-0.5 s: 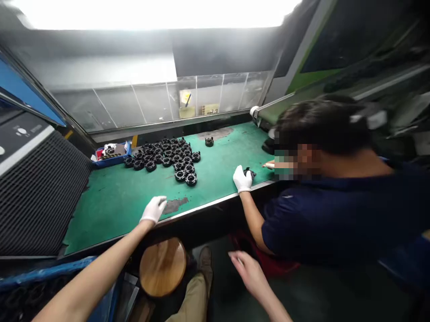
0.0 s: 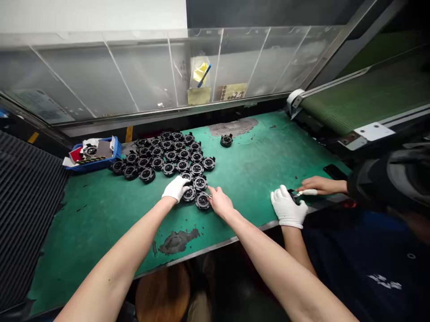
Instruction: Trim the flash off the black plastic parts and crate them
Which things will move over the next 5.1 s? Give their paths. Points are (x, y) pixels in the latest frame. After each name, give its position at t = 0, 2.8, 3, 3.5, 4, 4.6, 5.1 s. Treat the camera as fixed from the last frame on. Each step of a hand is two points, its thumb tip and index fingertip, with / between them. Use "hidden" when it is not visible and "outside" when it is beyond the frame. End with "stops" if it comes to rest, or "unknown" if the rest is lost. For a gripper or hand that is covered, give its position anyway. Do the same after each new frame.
pair of black plastic parts: (202, 192) outside outside hidden hidden hidden hidden
left hand: (189, 186)/(188, 181) outside outside outside outside outside outside
right hand: (206, 198)/(208, 190) outside outside outside outside outside outside

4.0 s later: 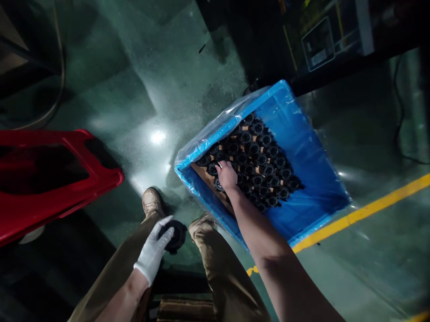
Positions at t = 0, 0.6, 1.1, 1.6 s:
utility knife: (218, 165) (220, 164) (228, 196) hidden
round black plastic part: (173, 235) (146, 264) outside hidden
left hand: (171, 226)/(170, 217) (133, 262)/(141, 240) outside/(131, 299) unknown
right hand: (214, 169)/(218, 164) (214, 169)/(218, 164) (216, 192)/(222, 192) unknown

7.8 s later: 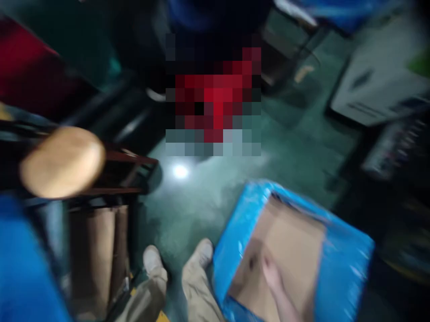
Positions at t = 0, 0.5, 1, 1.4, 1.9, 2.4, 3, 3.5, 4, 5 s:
utility knife: hidden hidden hidden outside outside outside outside outside outside (270, 256)
pair of black plastic parts: hidden outside outside outside outside outside outside outside (7, 23) (267, 299)
pair of black plastic parts: hidden hidden hidden outside outside outside outside outside outside (269, 251)

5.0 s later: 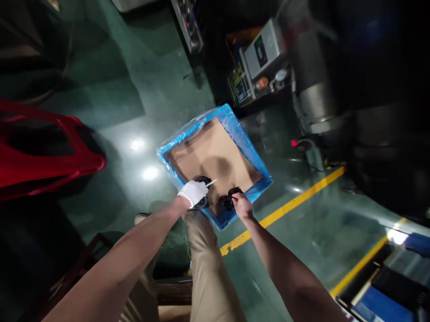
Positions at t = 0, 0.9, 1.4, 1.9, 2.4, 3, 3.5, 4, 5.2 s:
utility knife: (210, 183) (227, 193) outside outside outside stops
pair of black plastic parts: (201, 191) (217, 199) hidden hidden hidden hidden hidden hidden hidden
pair of black plastic parts: hidden hidden hidden hidden hidden hidden hidden outside (211, 188)
left hand: (203, 199)/(202, 192) (219, 205)/(221, 202) unknown

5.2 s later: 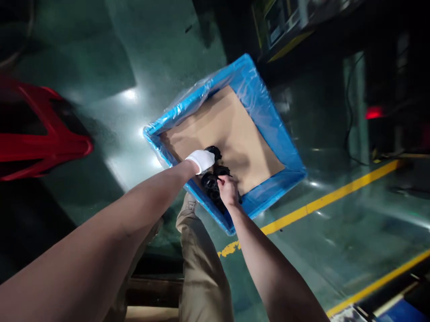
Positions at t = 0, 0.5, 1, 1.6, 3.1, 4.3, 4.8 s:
round black plastic part: (207, 166) (197, 177) hidden hidden hidden hidden hidden
round black plastic part: (213, 155) (208, 167) hidden hidden hidden hidden hidden
left hand: (213, 168)/(212, 162) (208, 196)/(210, 188) outside unknown

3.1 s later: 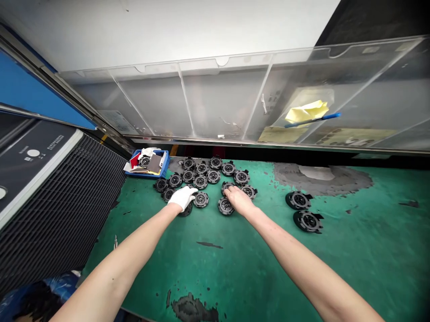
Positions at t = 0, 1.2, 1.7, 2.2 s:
pair of black plastic parts: (226, 199) outside outside outside
pair of black plastic parts: (193, 203) hidden hidden outside
right hand: (224, 200)/(224, 194) outside outside outside

